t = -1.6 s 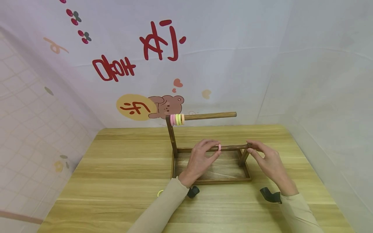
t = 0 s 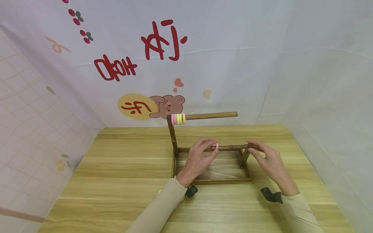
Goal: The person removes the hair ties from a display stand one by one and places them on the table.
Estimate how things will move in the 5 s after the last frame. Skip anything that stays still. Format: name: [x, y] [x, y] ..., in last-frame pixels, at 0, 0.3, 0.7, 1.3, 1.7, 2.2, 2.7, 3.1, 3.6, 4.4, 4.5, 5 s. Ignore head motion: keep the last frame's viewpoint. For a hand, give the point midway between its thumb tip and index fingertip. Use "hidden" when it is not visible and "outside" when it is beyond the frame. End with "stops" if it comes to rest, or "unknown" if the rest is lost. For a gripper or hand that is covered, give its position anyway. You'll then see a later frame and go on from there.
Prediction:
pink hair tie: [217, 146] [216, 146] [215, 146] [213, 148] [213, 149] [212, 154] [208, 158] [206, 162] [205, 167] [201, 180] [200, 181] [196, 187]
left hand: [219, 147] [218, 147] [217, 147] [216, 148] [216, 151] [215, 155] [212, 159] [209, 163] [208, 169] [206, 183] [205, 183] [200, 190]

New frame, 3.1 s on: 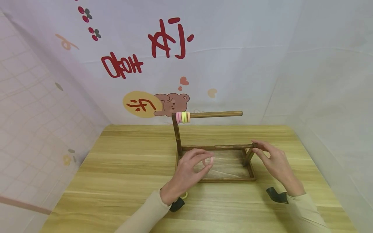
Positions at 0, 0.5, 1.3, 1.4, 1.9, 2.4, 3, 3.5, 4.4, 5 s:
pink hair tie: [210, 161] [209, 166] [205, 178] [204, 180] [199, 185] [196, 189] [195, 192] stops
left hand: [213, 161] [212, 167] [210, 181] [209, 182] [203, 188] [201, 192] [200, 195] [200, 196] [200, 196] [197, 190]

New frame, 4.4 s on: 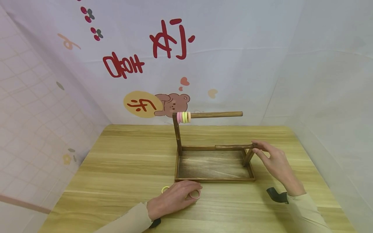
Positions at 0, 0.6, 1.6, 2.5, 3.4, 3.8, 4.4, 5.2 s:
left hand: [200, 196] [197, 190] [184, 160] [174, 127] [175, 117] stops
right hand: [255, 147] [255, 147] [254, 147] [255, 147] [255, 147] [248, 143] [225, 133] [198, 123]

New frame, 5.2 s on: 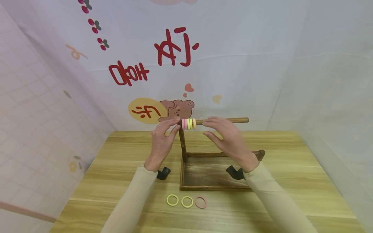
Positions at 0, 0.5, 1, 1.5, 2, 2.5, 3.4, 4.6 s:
peach hair tie: [194, 124] [194, 124] [194, 124] [195, 124] [194, 124] [195, 124] [200, 123] [206, 122]
right hand: [204, 130] [197, 126] [194, 126] [193, 126] [194, 126] [195, 124] [200, 123] [206, 122]

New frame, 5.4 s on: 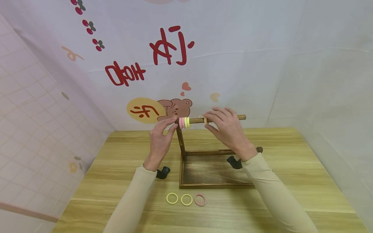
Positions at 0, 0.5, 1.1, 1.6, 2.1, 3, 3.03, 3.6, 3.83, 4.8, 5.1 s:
peach hair tie: [206, 121] [209, 121] [211, 120] [214, 120] [216, 120] [220, 120] [220, 120] [223, 120] [224, 120] [230, 119] [232, 119]
right hand: [205, 121] [208, 121] [211, 121] [213, 121] [216, 121] [220, 120] [220, 120] [223, 120] [224, 120] [231, 120] [232, 119]

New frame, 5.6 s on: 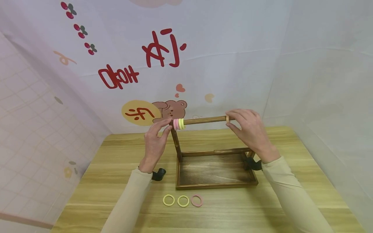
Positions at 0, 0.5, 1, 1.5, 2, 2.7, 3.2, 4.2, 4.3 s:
peach hair tie: [227, 118] [230, 118] [233, 118] [235, 118] [239, 118] [243, 123] [243, 130] [225, 157] [223, 160]
right hand: [228, 120] [231, 120] [233, 119] [236, 118] [240, 119] [243, 124] [242, 130] [224, 157] [221, 160]

